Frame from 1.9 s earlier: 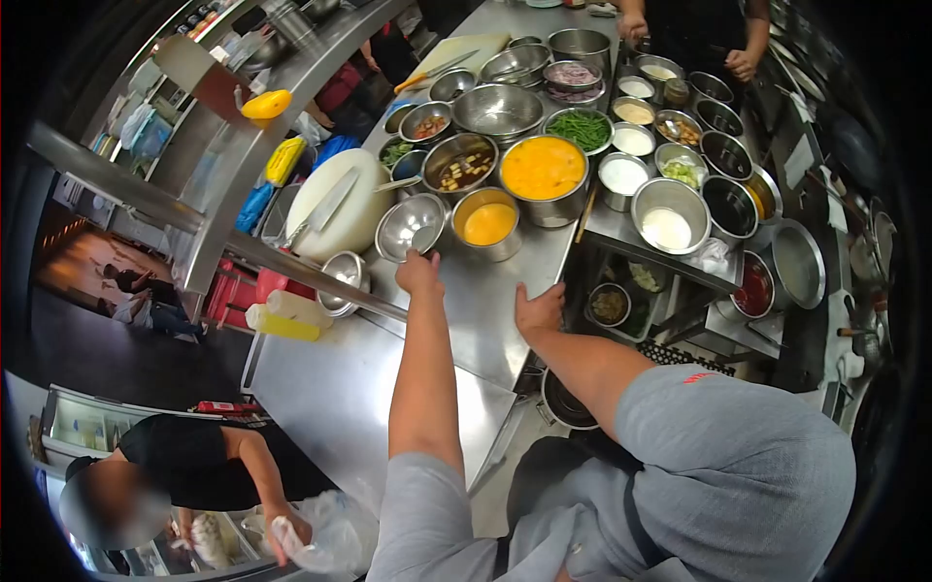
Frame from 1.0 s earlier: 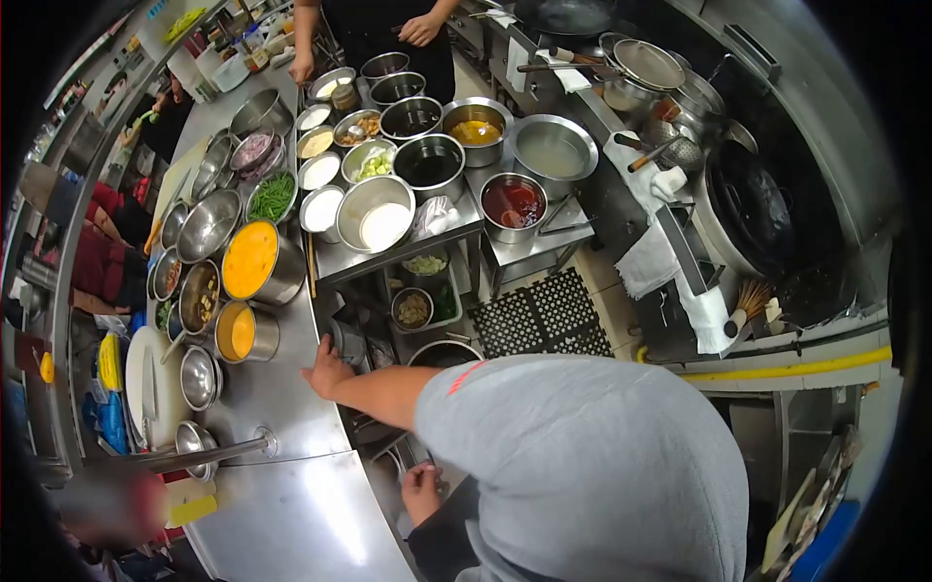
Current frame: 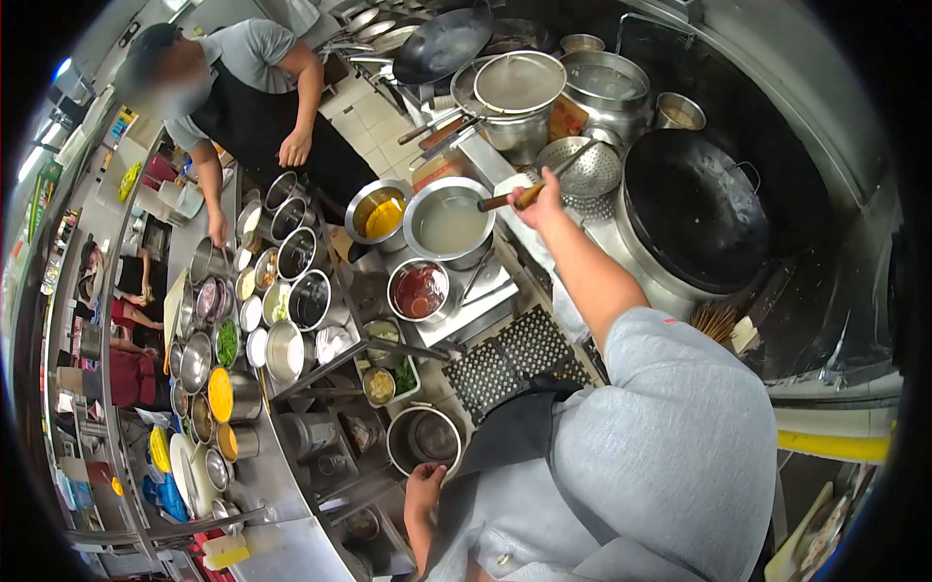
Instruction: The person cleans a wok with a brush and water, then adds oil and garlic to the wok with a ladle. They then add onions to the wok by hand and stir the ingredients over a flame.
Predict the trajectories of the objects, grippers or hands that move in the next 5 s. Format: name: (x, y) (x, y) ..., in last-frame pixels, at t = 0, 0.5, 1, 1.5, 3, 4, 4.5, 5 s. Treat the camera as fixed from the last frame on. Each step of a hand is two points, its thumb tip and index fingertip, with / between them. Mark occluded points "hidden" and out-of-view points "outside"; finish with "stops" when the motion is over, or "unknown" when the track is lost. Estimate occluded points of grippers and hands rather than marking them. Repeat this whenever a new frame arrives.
long steel ladle with wooden handle: (566, 164) (653, 84) (666, 47) (567, 175) hidden hidden hidden hidden
left hand: (441, 465)/(439, 465) (435, 434)/(429, 437) (438, 468)/(431, 473) (448, 473)/(444, 475) outside outside stops
right hand: (542, 167)/(526, 182) (637, 113)/(642, 120) (645, 68)/(648, 73) (527, 199)/(534, 202) (273, 414)/(285, 411) (268, 436)/(291, 427) stops

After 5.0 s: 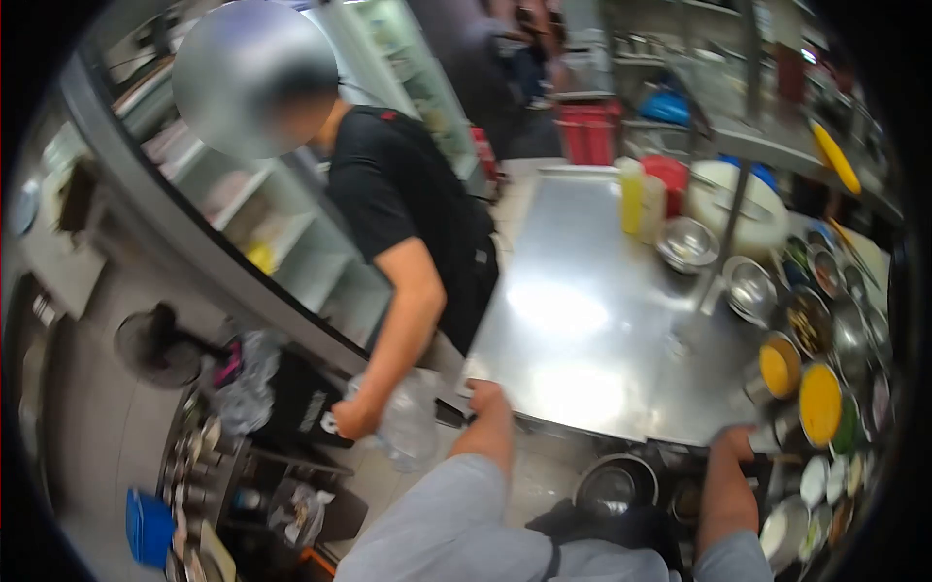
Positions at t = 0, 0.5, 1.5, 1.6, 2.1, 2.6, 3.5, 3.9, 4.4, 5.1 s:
left hand: (467, 381)/(478, 398) (465, 385)/(482, 396) (466, 386)/(485, 396) (467, 386)/(486, 393) (469, 383)/(488, 393) (467, 384)/(485, 393) (487, 385)/(473, 386) (462, 378)/(475, 399) (462, 377)/(474, 399) (499, 407)/(491, 393)
right hand: (750, 414)/(740, 445) (758, 424)/(747, 449) (758, 426)/(747, 451) (758, 425)/(746, 451) (758, 426)/(747, 450) (758, 425)/(747, 450) (756, 424)/(743, 453) (740, 416)/(747, 435) (723, 406)/(744, 415) (756, 426)/(749, 452)

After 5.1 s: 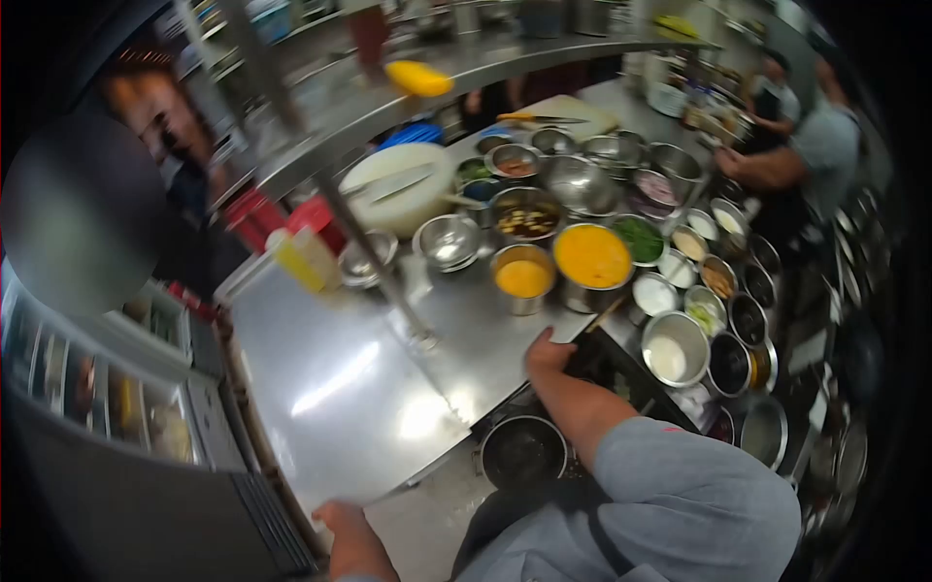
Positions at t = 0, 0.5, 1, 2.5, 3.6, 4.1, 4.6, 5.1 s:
left hand: (358, 507)/(343, 503) (356, 514)/(344, 509) (353, 507)/(330, 499) (305, 522)/(334, 523) (307, 520)/(335, 522) stops
right hand: (551, 325)/(568, 343) (550, 327)/(565, 346) (547, 324)/(567, 344) (547, 331)/(556, 351) (544, 329)/(545, 353) (541, 328)/(553, 351) (543, 328)/(561, 352) (540, 327)/(564, 354)

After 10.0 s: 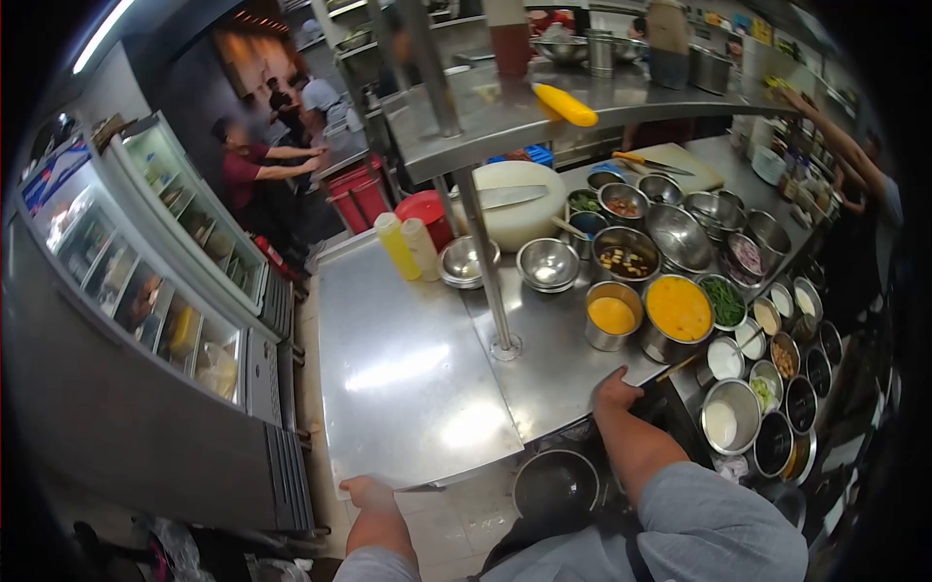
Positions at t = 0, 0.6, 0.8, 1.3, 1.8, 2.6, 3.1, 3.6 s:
left hand: (346, 485)/(365, 486) (387, 497)/(371, 494) (385, 502)/(371, 495) stops

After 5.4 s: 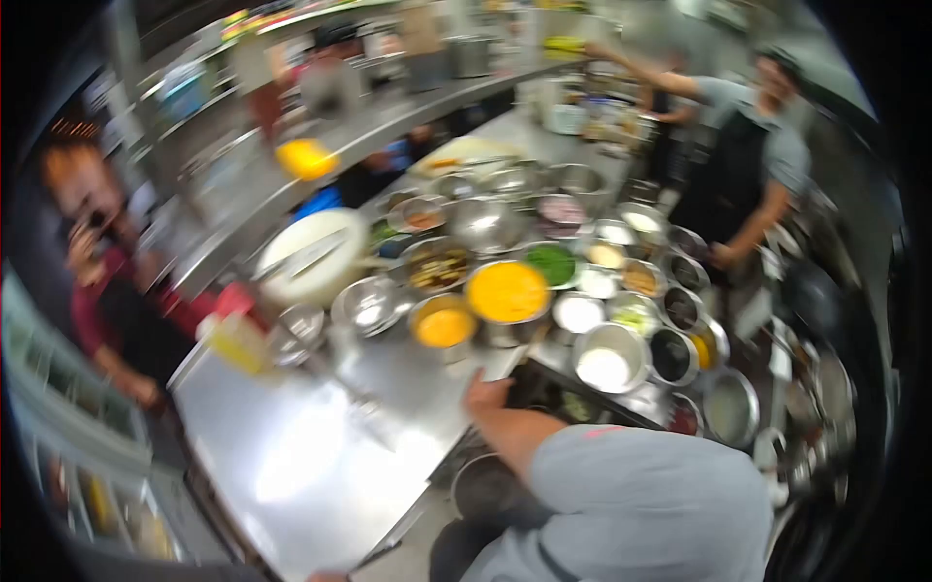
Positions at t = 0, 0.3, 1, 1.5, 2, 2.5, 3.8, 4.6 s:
long steel ladle with wooden handle: (787, 466) (787, 466) (787, 466) (787, 466) (787, 466) (787, 466) (806, 468) (848, 433)
left hand: (335, 563)/(324, 573) outside/(327, 580) outside outside outside (471, 553)/(468, 545) (736, 484)/(730, 479) (772, 448)/(766, 452)
right hand: (481, 367)/(512, 377) (478, 364)/(501, 382) (546, 515)/(550, 510) (583, 567)/(587, 559) (661, 573)/(661, 566) outside (802, 463)/(794, 465) (843, 434)/(843, 436)

